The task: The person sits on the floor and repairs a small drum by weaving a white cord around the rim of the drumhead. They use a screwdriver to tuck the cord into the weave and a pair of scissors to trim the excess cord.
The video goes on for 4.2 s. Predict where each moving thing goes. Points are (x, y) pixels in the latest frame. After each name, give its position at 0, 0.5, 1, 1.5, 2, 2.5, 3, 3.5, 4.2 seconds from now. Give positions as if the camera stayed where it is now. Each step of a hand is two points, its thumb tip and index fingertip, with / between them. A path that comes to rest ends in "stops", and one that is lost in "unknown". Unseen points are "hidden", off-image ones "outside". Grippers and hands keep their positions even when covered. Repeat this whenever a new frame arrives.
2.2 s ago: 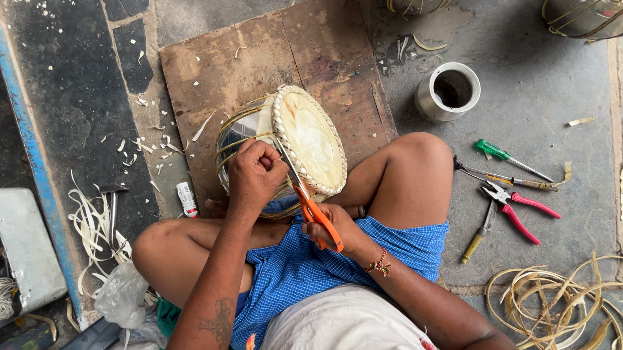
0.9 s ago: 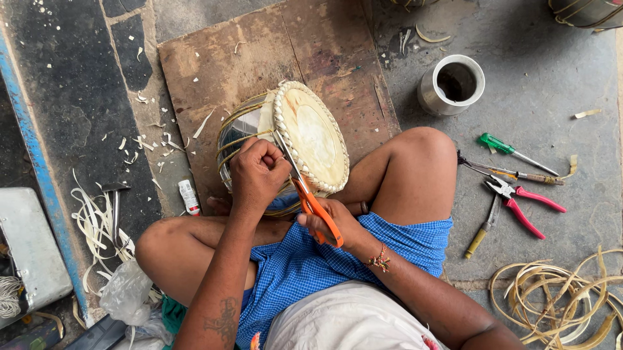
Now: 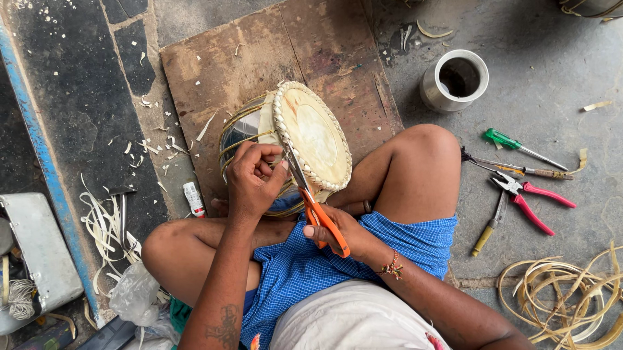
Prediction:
orange-handled scissors: (311, 202) (310, 201) (308, 191) (325, 214) (324, 210) (327, 217) (317, 213) (321, 213) (318, 206)
left hand: (283, 162)/(279, 150) (284, 158)/(279, 158) (283, 159)/(279, 161) (273, 154)/(269, 161) (284, 156)/(283, 153) (286, 155)/(281, 159) (283, 160)/(277, 163) (267, 146)/(261, 129) (291, 145)/(284, 145)
right hand: (303, 229)/(309, 227) (303, 229)/(310, 227) (301, 220)/(314, 221) (319, 248)/(331, 243) (321, 240)/(327, 241) (319, 247)/(332, 246) (311, 242)/(323, 242) (313, 245)/(323, 245) (314, 233)/(314, 242)

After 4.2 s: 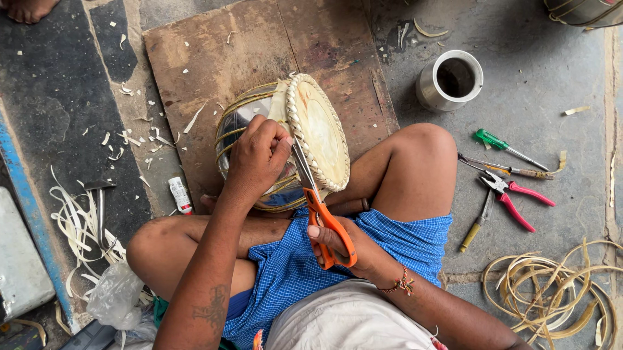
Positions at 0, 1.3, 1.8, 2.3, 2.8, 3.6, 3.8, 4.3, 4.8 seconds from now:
small steel drum with cream hide head and yellow cords: (283, 142) (281, 131) (269, 144) (275, 145) (271, 145) (274, 141) stops
orange-handled scissors: (313, 200) (363, 115) (339, 139) (345, 145) (352, 207) (342, 199) stops
left hand: (288, 137)/(281, 138) (226, 139)/(226, 149) (243, 153)/(232, 145) (319, 156)/(313, 149) (313, 151)/(309, 145) (311, 153)/(308, 151) (306, 153)/(301, 151) (310, 154)/(308, 146) (314, 151)/(309, 149)
right hand: (310, 228)/(309, 237) (344, 146)/(352, 137) (323, 163)/(336, 152) (331, 171)/(346, 164) (345, 244)/(352, 238) (337, 229)/(343, 233) (336, 239)/(343, 241) (338, 240)/(346, 240) (336, 234)/(343, 235)

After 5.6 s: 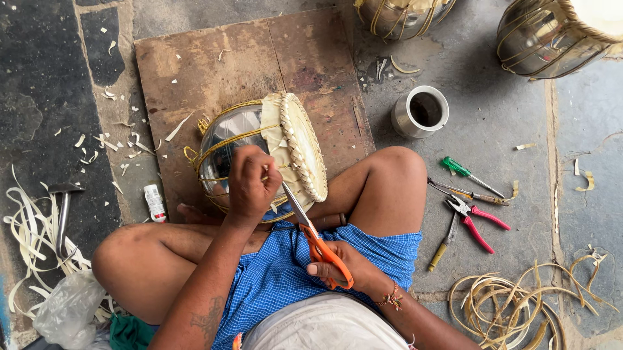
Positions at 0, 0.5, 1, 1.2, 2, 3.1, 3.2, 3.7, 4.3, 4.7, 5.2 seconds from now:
orange-handled scissors: (311, 231) (323, 215) (308, 210) (304, 211) (310, 221) (303, 218) (335, 174) (318, 104) (317, 146) (334, 168) (327, 215)
left hand: (274, 162)/(271, 157) (280, 156)/(276, 141) (284, 156)/(278, 153) (284, 157)/(278, 156) (281, 156)/(275, 152) (244, 145)/(243, 147) (216, 135)/(212, 133) (198, 145)/(207, 150) (201, 162)/(187, 170) (295, 162)/(291, 153) (289, 156)/(286, 158)
right hand: (308, 270)/(316, 268) (317, 249)/(324, 247) (306, 238)/(306, 246) (300, 237)/(298, 246) (304, 256)/(302, 256) (294, 253)/(306, 251) (308, 206)/(312, 201) (298, 138)/(304, 118) (303, 174)/(303, 149) (315, 196)/(322, 172) (326, 248)/(322, 245)

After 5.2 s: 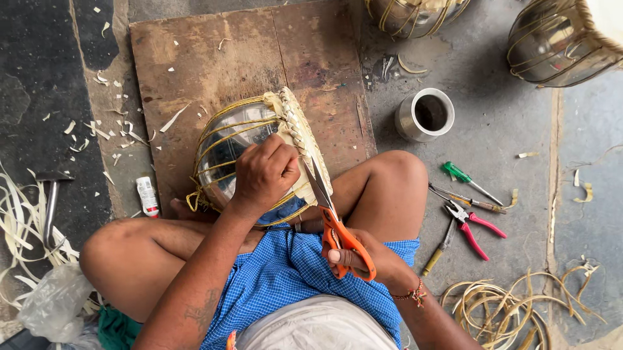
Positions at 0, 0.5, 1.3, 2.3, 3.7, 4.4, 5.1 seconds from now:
small steel drum with cream hide head and yellow cords: (263, 157) (265, 153) (269, 151) (267, 153) (268, 153) (271, 165) (242, 154)
orange-handled scissors: (332, 219) (328, 206) (330, 211) (324, 209) (319, 211) (303, 68) (315, 136)
left hand: (295, 156)/(292, 158) (294, 155)/(293, 155) (289, 161)/(286, 154) (283, 157)/(285, 146) (285, 152)/(282, 149) (198, 130)/(205, 135) (205, 132)/(189, 125)
right hand: (330, 254)/(325, 249) (326, 241)/(331, 243) (329, 244)/(335, 245) (321, 237)/(321, 242) (312, 241)/(322, 243) (288, 105)/(297, 103) (297, 166)/(305, 148)

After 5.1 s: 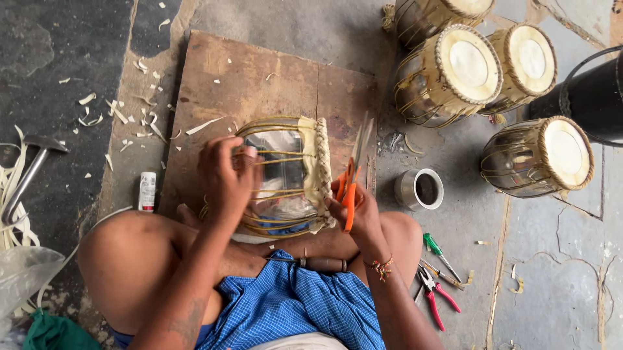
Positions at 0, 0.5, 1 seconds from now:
small steel drum with cream hide head and yellow cords: (274, 176) (256, 170) (252, 153)
orange-handled scissors: (351, 177) (361, 158) (343, 157)
left hand: (260, 148)/(245, 138) (251, 142)/(245, 113) (217, 117)/(205, 97)
right hand: (326, 199)/(332, 186) (349, 178)/(364, 179) (322, 174)/(324, 162)

